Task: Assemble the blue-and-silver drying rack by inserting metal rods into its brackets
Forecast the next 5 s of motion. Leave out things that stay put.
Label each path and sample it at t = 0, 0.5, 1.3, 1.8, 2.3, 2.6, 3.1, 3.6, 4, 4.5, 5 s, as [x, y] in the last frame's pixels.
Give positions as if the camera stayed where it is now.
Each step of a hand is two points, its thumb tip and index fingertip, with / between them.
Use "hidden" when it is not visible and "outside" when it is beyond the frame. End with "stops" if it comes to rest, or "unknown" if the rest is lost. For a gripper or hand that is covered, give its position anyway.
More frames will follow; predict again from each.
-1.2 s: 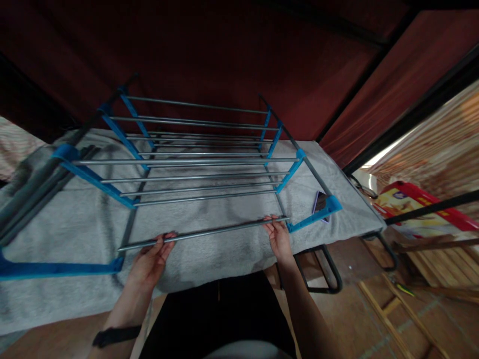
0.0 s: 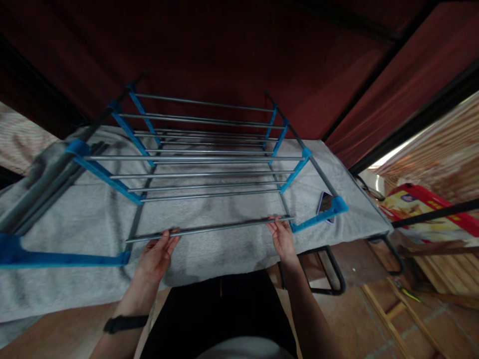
left hand: [170, 236]/[165, 234] [175, 236]/[170, 234] [199, 232]/[192, 231] [202, 232]/[198, 229] [205, 232]/[200, 231] [207, 232]/[200, 235] [208, 232]/[203, 233] [207, 233]/[204, 232] [210, 233]/[206, 232] [205, 230]/[204, 233] [203, 231]/[201, 234]
right hand: [276, 220]/[278, 221] [273, 221]/[278, 220] [270, 226]/[272, 223] [253, 226]/[255, 226] [247, 224]/[250, 225] [248, 222]/[252, 227] [248, 222]/[251, 226] [248, 222]/[252, 227] [246, 226]/[250, 226] [246, 226]/[250, 227] [252, 229]/[253, 228]

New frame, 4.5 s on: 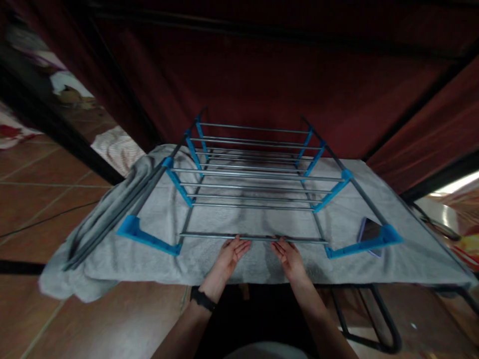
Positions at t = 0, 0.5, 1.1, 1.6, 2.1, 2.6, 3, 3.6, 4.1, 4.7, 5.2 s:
silver metal rod: [251, 237] [254, 239] [254, 237] [258, 237] [254, 237] [254, 236] [252, 233] [253, 223] [237, 180] [269, 211] [271, 228]
left hand: [241, 237]/[240, 239] [239, 238]/[237, 240] [241, 240]/[236, 242] [230, 237]/[229, 235] [203, 239]/[203, 236] [188, 236]/[193, 231] [189, 228]/[173, 223] [203, 207]/[202, 205] [266, 215]/[261, 202] [247, 228]/[253, 220] [242, 238]/[251, 231]
right hand: [279, 240]/[282, 242] [284, 244]/[284, 243] [281, 240]/[283, 240] [290, 240]/[290, 239] [312, 235]/[312, 235] [320, 238]/[318, 238] [316, 238]/[323, 238] [316, 236]/[323, 237] [263, 239]/[260, 242] [285, 227]/[280, 223] [332, 222]/[329, 215]

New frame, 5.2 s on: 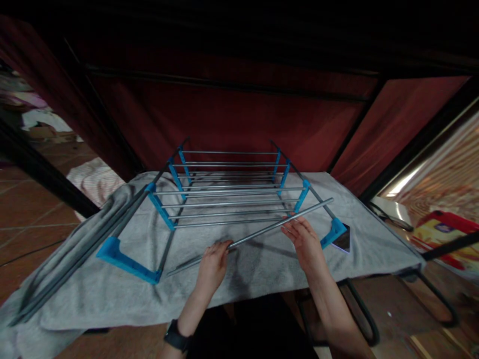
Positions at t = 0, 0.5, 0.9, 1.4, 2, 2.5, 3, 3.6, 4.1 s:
silver metal rod: [249, 236] [252, 250] [258, 268] [261, 278] [243, 269] [223, 257] [229, 240] [239, 247] [237, 248]
left hand: [225, 251]/[234, 243] [222, 258]/[229, 251] [226, 272]/[232, 268] [214, 281]/[220, 279] [195, 269]/[196, 259] [168, 245]/[154, 247] [166, 242]/[153, 246] [179, 254]/[171, 257] [186, 254]/[184, 256]
right hand: [294, 222]/[294, 218] [321, 237]/[321, 234] [331, 273]/[338, 275] [334, 285]/[343, 277] [316, 283]/[324, 277] [293, 267]/[301, 263] [290, 238]/[299, 232] [298, 240]/[304, 237] [292, 243]/[302, 237]

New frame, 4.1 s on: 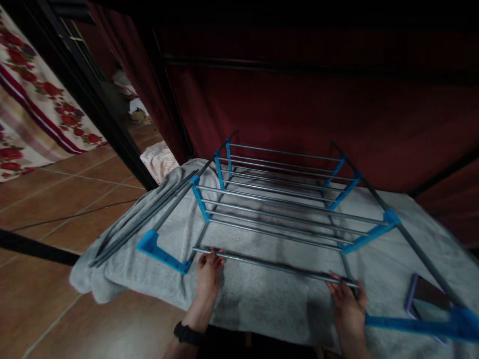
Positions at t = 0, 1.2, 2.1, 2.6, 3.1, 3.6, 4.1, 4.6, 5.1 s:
left hand: [214, 252]/[212, 254] [223, 254]/[220, 257] [223, 255]/[223, 256] [214, 254]/[214, 252] [213, 253]/[212, 255] [222, 257]/[221, 256] [233, 261]/[229, 261] [231, 261]/[229, 260] [231, 263]/[230, 257]
right hand: [342, 287]/[357, 282] [337, 278]/[346, 281] [337, 289]/[341, 287] [340, 293]/[346, 286] [337, 289]/[341, 288] [318, 286]/[321, 284] [317, 283]/[322, 287] [316, 286]/[321, 283] [315, 285]/[320, 283]

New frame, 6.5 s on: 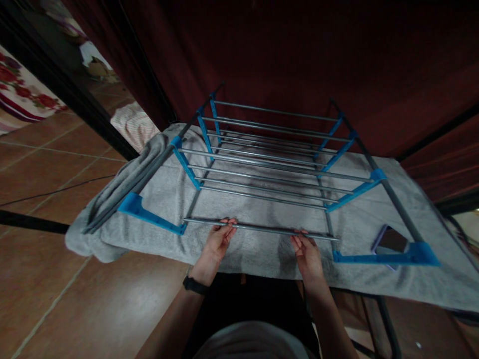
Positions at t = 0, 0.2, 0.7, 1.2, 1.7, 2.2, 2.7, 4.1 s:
left hand: [232, 226]/[226, 222] [232, 226]/[226, 222] [235, 228]/[227, 223] [237, 228]/[229, 223] [242, 221]/[239, 218] [240, 226]/[239, 221] [232, 225]/[233, 223] [228, 221]/[226, 222]
right hand: [300, 237]/[304, 234] [298, 236]/[302, 235] [290, 236]/[295, 235] [289, 236]/[294, 236] [296, 230]/[300, 230] [295, 229]/[296, 230] [326, 232]/[324, 232] [307, 237]/[311, 237]

